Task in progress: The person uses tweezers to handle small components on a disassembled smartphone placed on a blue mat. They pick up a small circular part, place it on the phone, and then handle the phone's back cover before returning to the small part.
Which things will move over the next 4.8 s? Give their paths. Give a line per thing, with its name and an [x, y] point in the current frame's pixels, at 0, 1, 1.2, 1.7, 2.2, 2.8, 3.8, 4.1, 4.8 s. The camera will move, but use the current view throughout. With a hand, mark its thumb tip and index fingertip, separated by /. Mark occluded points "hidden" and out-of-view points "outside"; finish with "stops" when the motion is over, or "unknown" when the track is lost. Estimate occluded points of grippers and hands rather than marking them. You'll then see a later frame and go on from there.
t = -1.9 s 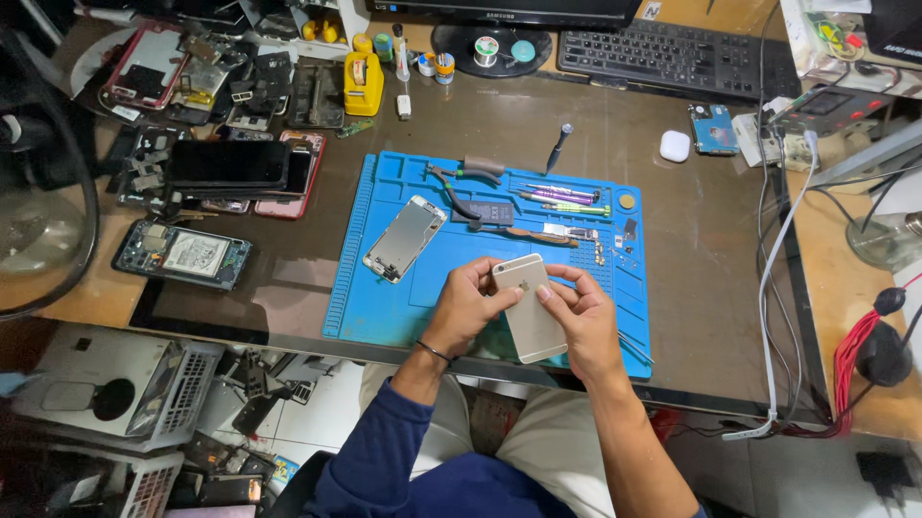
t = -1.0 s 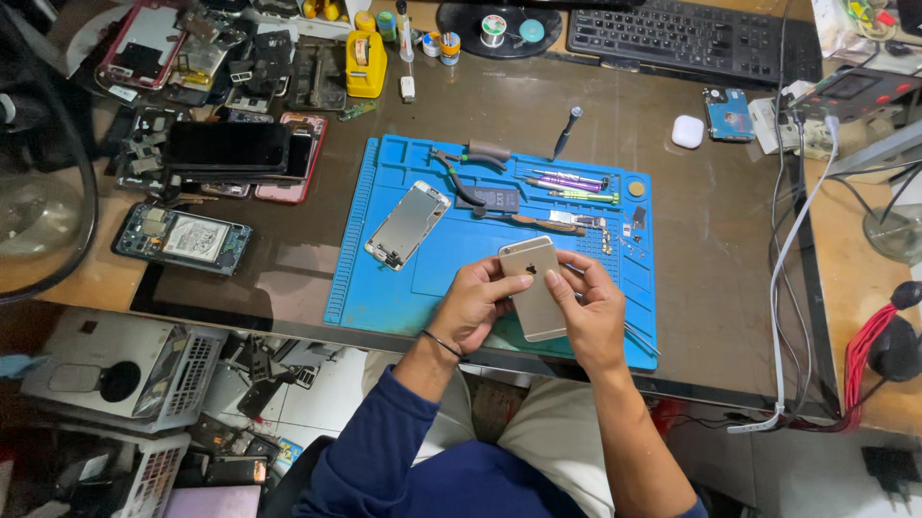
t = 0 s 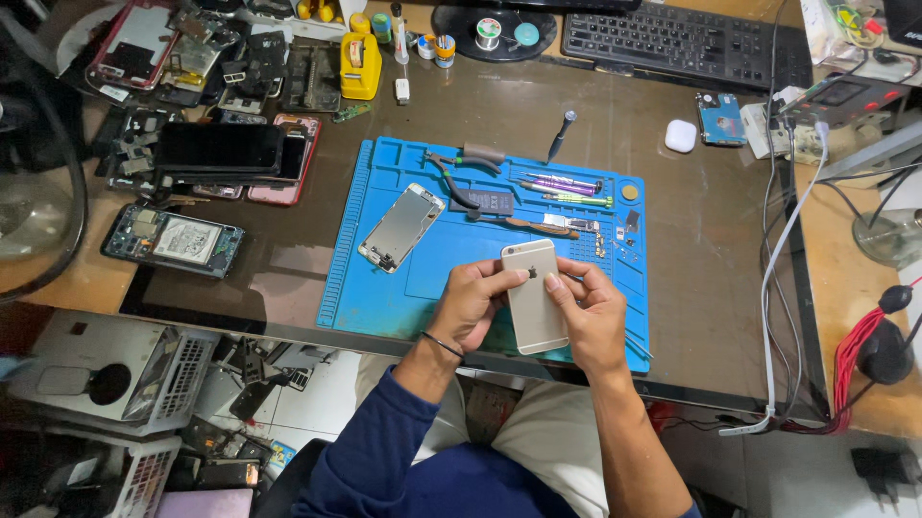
right hand: [549, 281]/[553, 262] [539, 282]/[537, 275] [539, 283]/[539, 282] stops

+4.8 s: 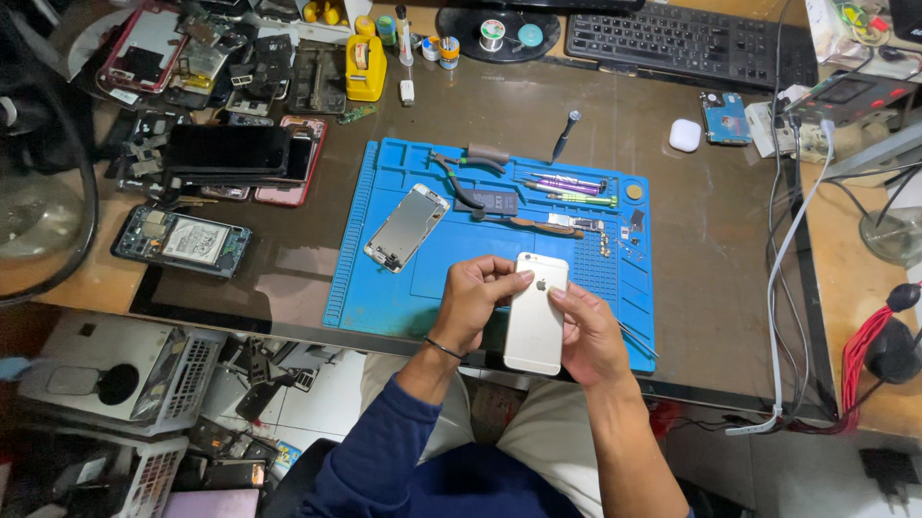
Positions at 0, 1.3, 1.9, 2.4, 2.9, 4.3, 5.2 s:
gold phone back housing: [536, 312] [524, 300] [523, 308] [488, 286] [459, 273] [443, 267] [443, 267]
small round logo insert: hidden hidden hidden [552, 283] [558, 287] [527, 276] [520, 290]
left hand: [530, 275]/[524, 274] [523, 273]/[519, 252] [526, 279]/[532, 264] [487, 256]/[515, 241] [455, 229]/[485, 228] [529, 281]/[524, 267] [521, 296]/[525, 282]
right hand: [551, 288]/[538, 283] [565, 284]/[533, 282] [531, 289]/[530, 279] [555, 287]/[553, 292] [561, 290]/[561, 302] [531, 286]/[525, 280] [537, 180]/[534, 178]

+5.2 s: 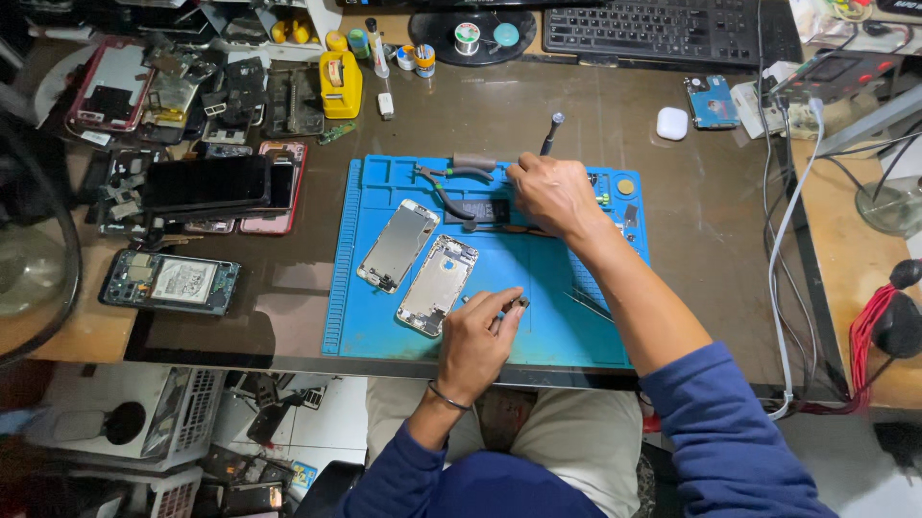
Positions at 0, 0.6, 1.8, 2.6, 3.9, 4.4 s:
small round logo insert: [517, 302] [540, 303] [547, 304] stops
metal precision craft knife: hidden [626, 280] [584, 315] stops
left hand: [519, 308]/[521, 293] [544, 311]/[545, 298] [542, 309]/[538, 303] [548, 313]/[547, 306] stops
right hand: [524, 184]/[521, 183] [603, 287]/[608, 258] [612, 331]/[585, 313] [603, 330]/[580, 318] stops

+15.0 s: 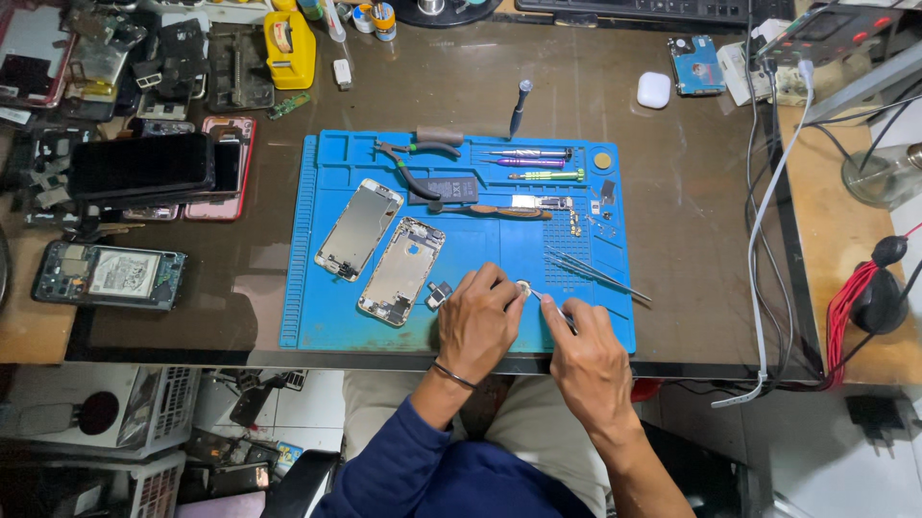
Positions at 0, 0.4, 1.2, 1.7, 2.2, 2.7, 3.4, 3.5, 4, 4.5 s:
small round logo insert: [521, 289] [522, 290] [521, 289] [521, 289] [522, 289] [521, 287] [522, 287] [524, 288] [506, 278] [518, 288]
metal precision craft knife: [556, 308] [555, 307] [557, 304] [556, 305] [557, 304] [555, 303] [559, 303] [561, 303] [561, 308] [543, 280]
left hand: [522, 298]/[516, 298] [525, 293]/[509, 304] [521, 298]/[513, 299] [521, 297]/[514, 300] [521, 299]/[513, 302] [519, 297]/[511, 302] [530, 299]/[512, 282] [532, 304]/[513, 283] [501, 286]/[500, 267] [512, 298]/[514, 286]
right hand: [572, 326]/[545, 304] [567, 321]/[543, 294] [572, 319]/[543, 302] [571, 321]/[543, 301] [571, 317]/[542, 298] [567, 315]/[540, 299] [568, 317]/[543, 295] [570, 319]/[544, 295] [568, 319]/[547, 299] [535, 304]/[530, 298]

